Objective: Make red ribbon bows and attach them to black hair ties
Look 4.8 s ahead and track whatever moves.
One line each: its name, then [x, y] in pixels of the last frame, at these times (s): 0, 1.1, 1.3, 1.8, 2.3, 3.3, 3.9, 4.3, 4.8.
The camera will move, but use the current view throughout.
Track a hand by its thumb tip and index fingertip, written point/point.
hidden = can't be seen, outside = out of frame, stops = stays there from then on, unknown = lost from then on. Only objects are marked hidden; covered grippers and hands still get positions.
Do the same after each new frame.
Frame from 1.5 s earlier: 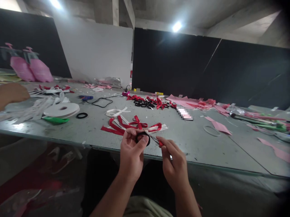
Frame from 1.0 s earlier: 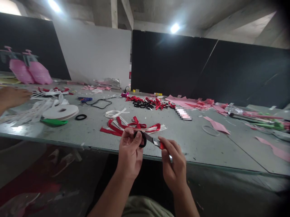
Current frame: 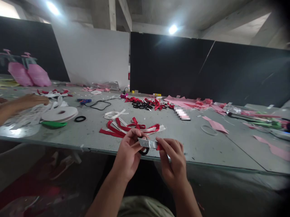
black hair tie: [144, 149] [141, 147] [145, 149] [143, 143] [138, 146] [143, 146] [147, 147] [142, 145] [143, 149]
red utility knife: [158, 146] [160, 149] [160, 150] [159, 151] [157, 152] [156, 154] [163, 151] stops
left hand: [148, 140]/[139, 136] [142, 137]/[135, 136] [151, 140]/[144, 138] [151, 146]/[153, 140] [146, 143]/[145, 151] [143, 140]/[143, 151] [146, 141]/[145, 151] [150, 144]/[150, 143] [148, 148]/[149, 151]

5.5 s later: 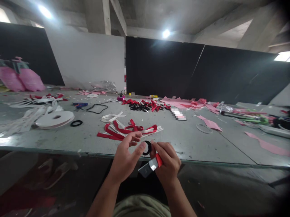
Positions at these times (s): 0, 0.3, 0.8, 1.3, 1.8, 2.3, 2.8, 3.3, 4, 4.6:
black hair tie: [147, 148] [145, 147] [137, 143] [132, 145] [132, 147] [133, 147] [136, 147] [136, 146] [141, 150] [134, 148]
red utility knife: [156, 162] [156, 163] [153, 152] [150, 149] [153, 149] [151, 148] [152, 147] [152, 147] [153, 149] [152, 151]
left hand: [145, 142]/[143, 136] [150, 147]/[149, 146] [141, 142]/[143, 141] [139, 142]/[141, 142] [139, 143]/[142, 143] [141, 142]/[143, 147] [143, 142]/[145, 145] [142, 143]/[145, 145] [142, 142]/[143, 142] [139, 148]/[140, 143]
right hand: [154, 149]/[150, 142] [154, 150]/[150, 146] [147, 152]/[148, 144] [147, 151]/[146, 147] [149, 150]/[148, 145] [150, 149]/[148, 147] [149, 147]/[148, 147] [147, 147]/[148, 148] [147, 149]/[149, 149] [145, 151]/[150, 149]

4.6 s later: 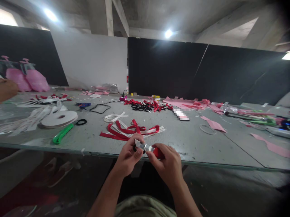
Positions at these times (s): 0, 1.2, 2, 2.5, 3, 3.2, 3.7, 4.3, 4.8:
left hand: [142, 149]/[143, 144] [146, 149]/[142, 145] [144, 145]/[145, 145] [143, 143]/[144, 144] [142, 143]/[143, 145] [144, 144]/[145, 145] [143, 141]/[143, 145] [142, 144]/[144, 144] [146, 142]/[146, 147]
right hand: [148, 152]/[152, 149] [147, 152]/[152, 150] [151, 151]/[154, 151] [151, 151]/[155, 151] [151, 152]/[155, 152] [151, 151]/[155, 151] [151, 149]/[156, 149] [151, 149]/[155, 150] [154, 148]/[158, 150]

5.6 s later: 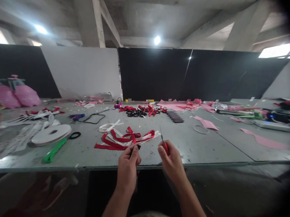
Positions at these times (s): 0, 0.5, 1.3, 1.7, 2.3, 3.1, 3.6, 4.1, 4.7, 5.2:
black hair tie: [136, 148] [142, 155] [140, 155] [135, 157] [134, 156] [136, 160] [139, 161] [142, 161] [138, 155] [138, 158]
red utility knife: [165, 146] [159, 155] [151, 157] [149, 158] [152, 160] [157, 160] [155, 160] [154, 150] [154, 154] [157, 154]
left hand: [137, 146]/[140, 146] [143, 155]/[148, 151] [138, 154]/[142, 148] [139, 155]/[140, 152] [139, 154]/[141, 154] [141, 158]/[142, 158] [143, 163]/[146, 159] [139, 160]/[142, 157] [138, 158]/[140, 157] [140, 160]/[142, 150]
right hand: [157, 146]/[160, 152] [148, 153]/[146, 158] [142, 155]/[138, 153] [144, 156]/[140, 154] [144, 158]/[141, 152] [144, 156]/[141, 155] [146, 158]/[151, 167] [142, 152]/[140, 157] [140, 159]/[143, 158] [142, 157]/[142, 158]

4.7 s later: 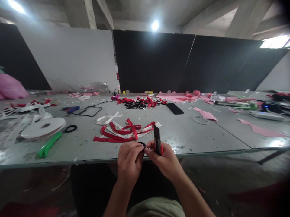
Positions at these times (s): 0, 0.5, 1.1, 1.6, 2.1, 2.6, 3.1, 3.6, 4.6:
red utility knife: [159, 145] [161, 145] [156, 152] [158, 154] stops
left hand: [142, 150]/[144, 149] [143, 152]/[145, 142] [135, 149]/[132, 134] [135, 153]/[130, 135] [138, 153]/[128, 135] [138, 154]/[128, 135] [136, 154]/[126, 136] [136, 155]/[129, 138] [135, 157]/[136, 145]
right hand: [144, 151]/[146, 150] [146, 148]/[146, 150] [155, 156]/[150, 149] [154, 156]/[152, 144] [155, 155]/[155, 143] [154, 155]/[154, 144] [154, 155]/[154, 145] [154, 155]/[154, 146] [156, 154]/[157, 151]

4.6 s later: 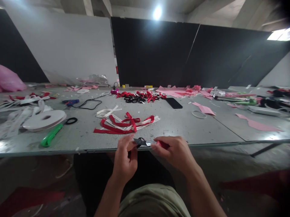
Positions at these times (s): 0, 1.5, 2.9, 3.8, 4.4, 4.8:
red utility knife: [158, 144] [159, 136] [159, 144] [159, 138] [159, 134] [156, 136]
left hand: [134, 147]/[135, 136] [135, 149]/[137, 138] [143, 147]/[140, 134] [144, 144]/[148, 134] [144, 141]/[147, 136] [140, 136]/[142, 142]
right hand: [153, 144]/[155, 142] [160, 134]/[165, 143] [146, 145]/[142, 141] [147, 141]/[144, 141] [148, 136]/[147, 142] [154, 139]/[149, 136]

